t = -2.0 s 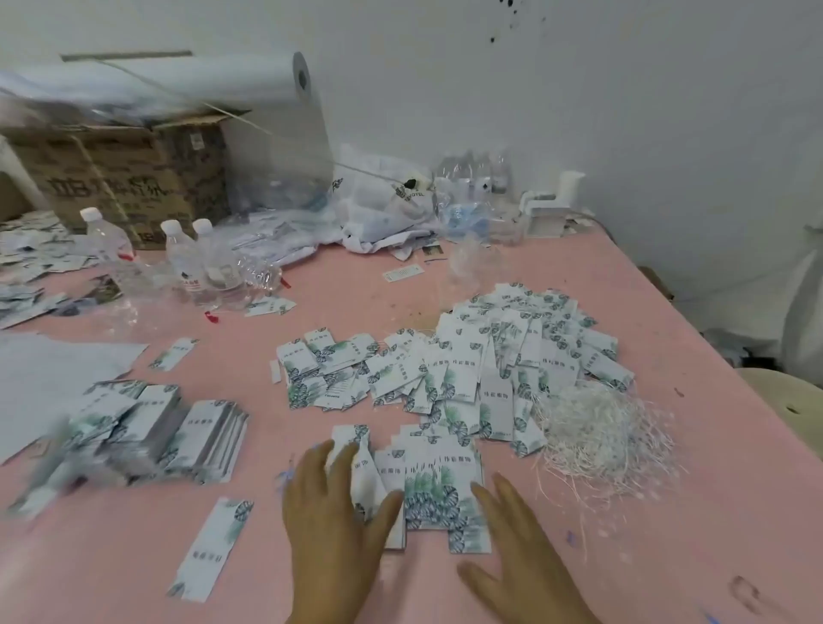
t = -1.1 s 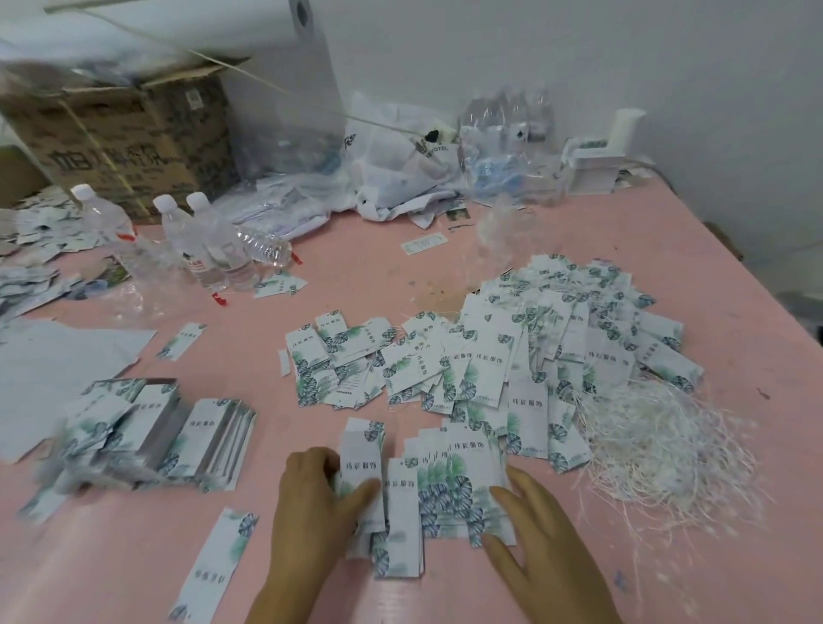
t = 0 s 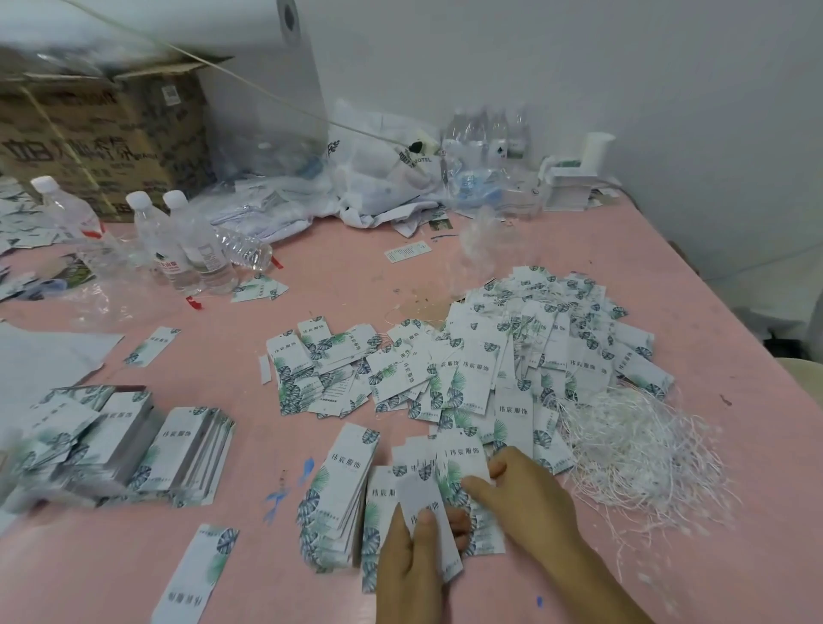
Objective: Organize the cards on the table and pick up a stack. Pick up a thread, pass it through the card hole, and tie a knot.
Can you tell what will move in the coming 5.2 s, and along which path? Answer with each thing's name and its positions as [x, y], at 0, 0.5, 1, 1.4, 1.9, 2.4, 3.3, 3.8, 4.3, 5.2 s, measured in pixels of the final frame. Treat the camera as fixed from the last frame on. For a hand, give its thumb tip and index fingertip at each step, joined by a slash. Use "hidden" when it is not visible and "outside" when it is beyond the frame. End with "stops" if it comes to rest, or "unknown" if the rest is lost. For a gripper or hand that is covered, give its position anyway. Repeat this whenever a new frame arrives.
white leaf-print tag card: [428, 521] [426, 518] [471, 542] [481, 555] [482, 559] [491, 582] [466, 572] [473, 572] [489, 576] [493, 579]
white leaf-print tag card: [468, 481] [488, 449] [490, 517] hidden hidden hidden hidden hidden hidden [452, 585]
thin white thread: hidden hidden hidden hidden [584, 489] [503, 514] [519, 500] [540, 485] [499, 512] [493, 517]
left hand: [430, 512]/[435, 485] [431, 505]/[437, 484] [480, 533]/[482, 501] [489, 540]/[489, 496] [497, 535]/[487, 501] [508, 525]/[506, 530] [452, 485]/[465, 505] [454, 487]/[471, 494] [480, 531]/[482, 507] [476, 527]/[488, 517]
right hand: [462, 476]/[492, 480] [491, 465]/[507, 487] [501, 541]/[478, 523] [531, 543]/[526, 547] [581, 494]/[582, 516] [511, 521]/[511, 530] [627, 578]/[567, 504] [614, 474]/[613, 474] [505, 523]/[498, 530] [494, 515]/[505, 545]

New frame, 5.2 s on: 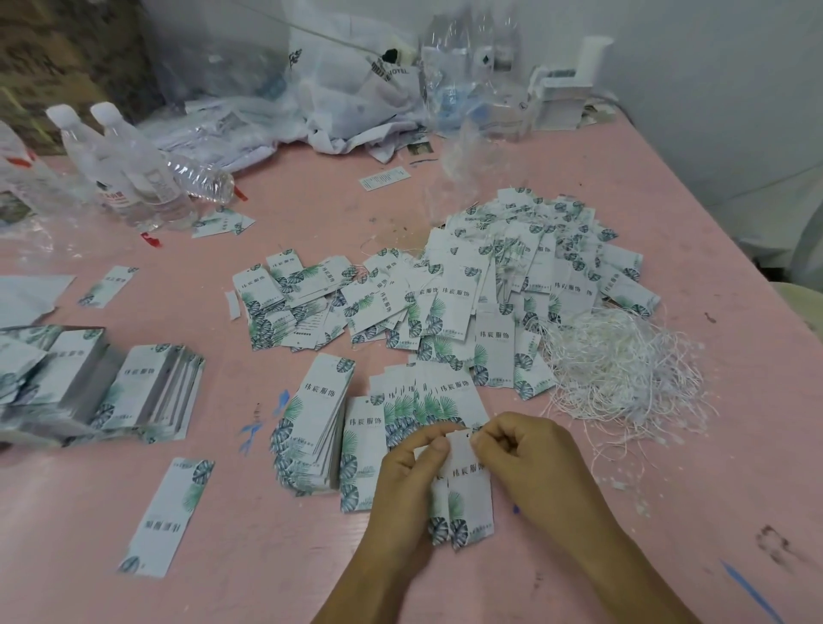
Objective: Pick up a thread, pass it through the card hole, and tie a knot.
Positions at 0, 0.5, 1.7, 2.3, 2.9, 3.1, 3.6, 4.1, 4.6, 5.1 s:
white leaf-print tag card: [469, 491] [508, 510] [515, 510] [484, 484] hidden hidden hidden hidden [502, 505] [486, 479]
white leaf-print tag card: [435, 502] [455, 510] [459, 507] [454, 499] [450, 492] [451, 494] [455, 492] [460, 494] [460, 491] [451, 466]
thin white thread: [471, 435] [474, 453] [484, 448] [463, 443] [451, 445] [450, 444] [457, 440] [458, 440] [459, 441] [465, 431]
left hand: [453, 445]/[466, 436] [486, 466]/[476, 450] [483, 461]/[475, 456] [468, 448]/[456, 443] [407, 413]/[441, 439] [413, 413]/[455, 439] [459, 449]/[463, 441] [469, 447]/[468, 442] [459, 440]/[461, 447] [392, 416]/[410, 420]
right hand: [472, 434]/[482, 460] [477, 456]/[483, 468] [493, 458]/[493, 467] [462, 451]/[462, 439] [454, 457]/[461, 459] [452, 457]/[459, 457] [461, 456]/[471, 453] [460, 454]/[473, 457] [466, 451]/[462, 456] [535, 448]/[521, 438]

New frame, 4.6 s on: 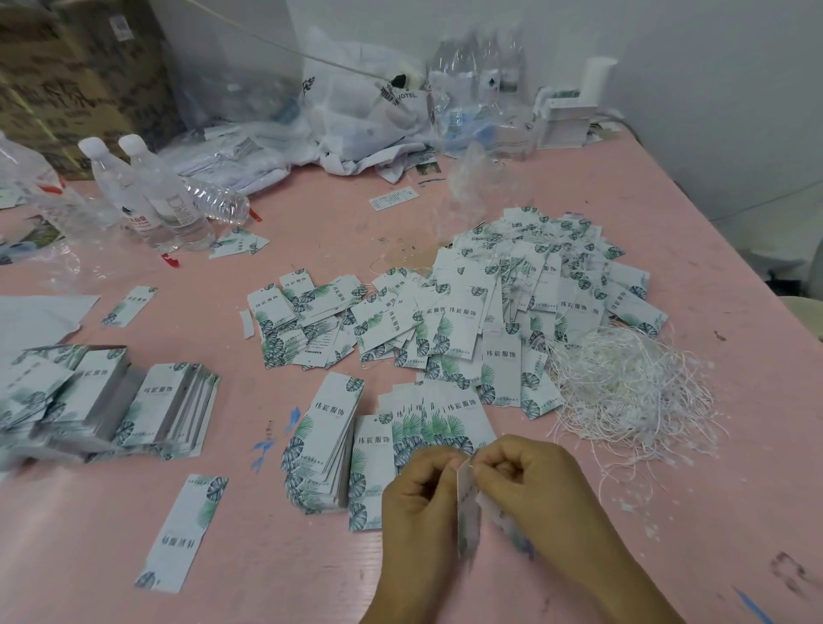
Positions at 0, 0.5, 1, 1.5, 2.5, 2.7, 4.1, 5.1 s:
white leaf-print tag card: [508, 528] [492, 500] [488, 501] [498, 524] [502, 528] [502, 529] [471, 494] [492, 430]
white leaf-print tag card: [467, 512] [457, 487] [466, 494] [477, 503] [482, 503] [481, 504] hidden hidden
thin white thread: [465, 462] [471, 451] [483, 445] [487, 448] [487, 447] [486, 448] [450, 434] hidden
left hand: [466, 461]/[468, 468] [400, 436]/[417, 440] [435, 431]/[446, 437] [484, 465]/[481, 442] [480, 452]/[488, 455] [482, 453]/[487, 455] [455, 432]/[457, 437] [456, 454]/[460, 442]
right hand: [472, 472]/[468, 477] [541, 470]/[526, 459] [536, 456]/[515, 439] [496, 446]/[491, 432] [488, 456]/[487, 439] [486, 454]/[485, 442] [479, 492]/[477, 422] [489, 431]/[482, 409]

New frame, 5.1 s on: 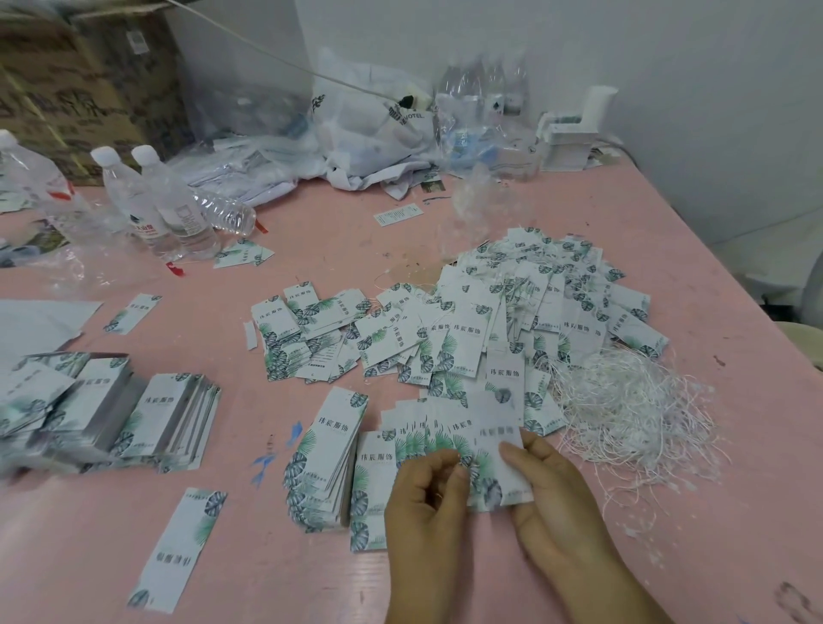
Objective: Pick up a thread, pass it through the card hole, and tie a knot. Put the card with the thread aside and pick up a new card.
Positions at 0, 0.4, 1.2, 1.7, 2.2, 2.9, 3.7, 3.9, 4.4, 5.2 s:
white leaf-print tag card: [496, 450] [489, 316] stops
white leaf-print tag card: hidden hidden [338, 421] [338, 421] [338, 422] [430, 496] [428, 502] [438, 494] [461, 508] [464, 509]
white leaf-print tag card: hidden hidden [477, 445] [477, 445] [477, 445] [477, 445] [494, 431] [481, 466] hidden hidden
left hand: [460, 473]/[465, 462] [458, 496]/[475, 487] [470, 498]/[477, 491] [343, 442]/[350, 435] [427, 502]/[437, 498] [455, 510]/[464, 483] [428, 497]/[435, 474] [444, 486]/[446, 458] [461, 493]/[465, 459] [470, 497]/[452, 443]
right hand: [494, 451]/[486, 429] [509, 308]/[505, 297] [538, 450]/[540, 448] [380, 417]/[391, 393] [357, 399]/[380, 403] [493, 412]/[487, 411] [503, 425]/[504, 451] [498, 463]/[480, 472] [481, 510]/[470, 516] [556, 438]/[555, 444]

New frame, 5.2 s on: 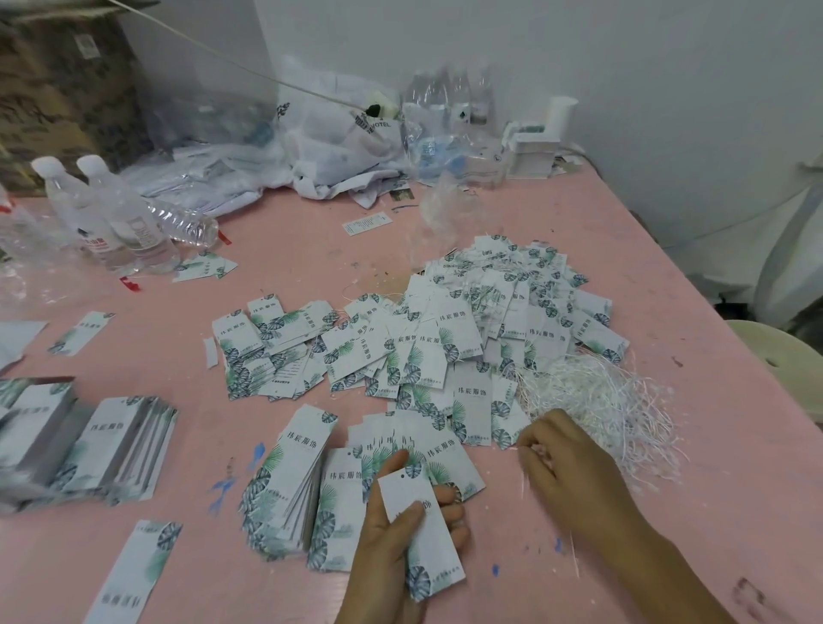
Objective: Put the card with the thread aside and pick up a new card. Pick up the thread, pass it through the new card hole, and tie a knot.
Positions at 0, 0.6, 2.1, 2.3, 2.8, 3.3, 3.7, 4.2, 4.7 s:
white leaf-print tag card: [423, 531] [421, 534] [407, 516] [409, 515] [413, 514] [414, 515] [425, 543] [427, 551] [438, 547]
white leaf-print tag card: hidden hidden hidden hidden hidden hidden hidden [404, 513] [401, 541]
thin white thread: [525, 463] [511, 438] [465, 585] [467, 586] [468, 582] [468, 581] [479, 565] [486, 544] [437, 487]
left hand: [436, 513]/[418, 458] [440, 512]/[426, 464] [437, 514]/[437, 479] [442, 514]/[443, 481] [444, 510]/[436, 473] [441, 506]/[447, 474] [419, 508]/[446, 487] [443, 506]/[444, 500] [411, 475]/[407, 486]
right hand: [523, 446]/[521, 453] [525, 412]/[517, 416] [429, 491]/[427, 489] [430, 494]/[426, 488] [431, 495]/[429, 492] [425, 485]/[420, 471] [435, 495]/[436, 489] [446, 497]/[449, 494] [457, 481]/[453, 473]

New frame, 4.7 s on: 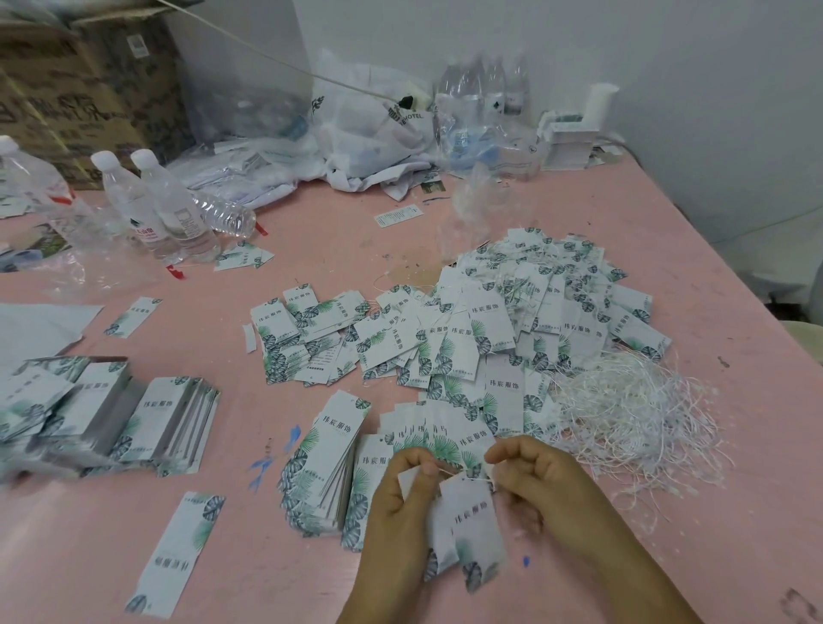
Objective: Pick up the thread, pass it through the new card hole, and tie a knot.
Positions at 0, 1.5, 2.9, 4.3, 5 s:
white leaf-print tag card: [475, 531] hidden hidden [476, 511] [491, 525]
white leaf-print tag card: [435, 525] [445, 530] [445, 523] [452, 505] [474, 525]
thin white thread: [469, 476] [445, 480] [450, 476] [463, 460] [470, 472]
left hand: [443, 463]/[440, 473] [405, 462]/[445, 478] [441, 478]/[449, 482] [421, 454]/[430, 458] [460, 480]/[466, 470]
right hand: [489, 471]/[485, 464] [449, 491]/[451, 492] [451, 490]/[453, 490] [502, 472]/[488, 449] [477, 470]/[470, 461]

